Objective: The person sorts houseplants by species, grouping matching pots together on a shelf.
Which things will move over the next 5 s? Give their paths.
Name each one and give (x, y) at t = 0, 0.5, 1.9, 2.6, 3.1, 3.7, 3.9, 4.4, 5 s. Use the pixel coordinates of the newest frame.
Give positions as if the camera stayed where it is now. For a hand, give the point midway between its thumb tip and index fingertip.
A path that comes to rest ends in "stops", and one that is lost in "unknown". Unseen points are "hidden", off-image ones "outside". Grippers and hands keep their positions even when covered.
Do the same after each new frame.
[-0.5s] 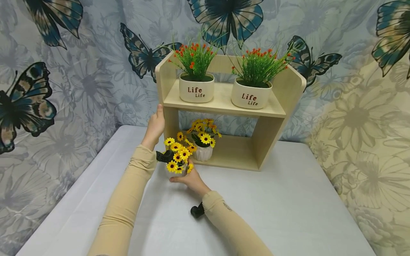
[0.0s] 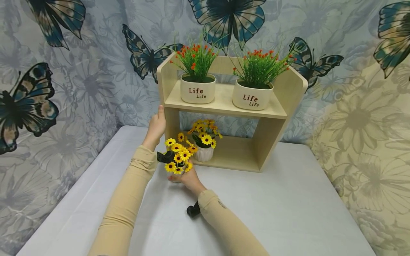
white ribbed pot of yellow daisies: (179, 163) (179, 162) (208, 168) (241, 154) (240, 150) (240, 147) stops
right hand: (179, 166) (181, 166) (213, 172) (246, 158) (246, 154) (245, 153) stops

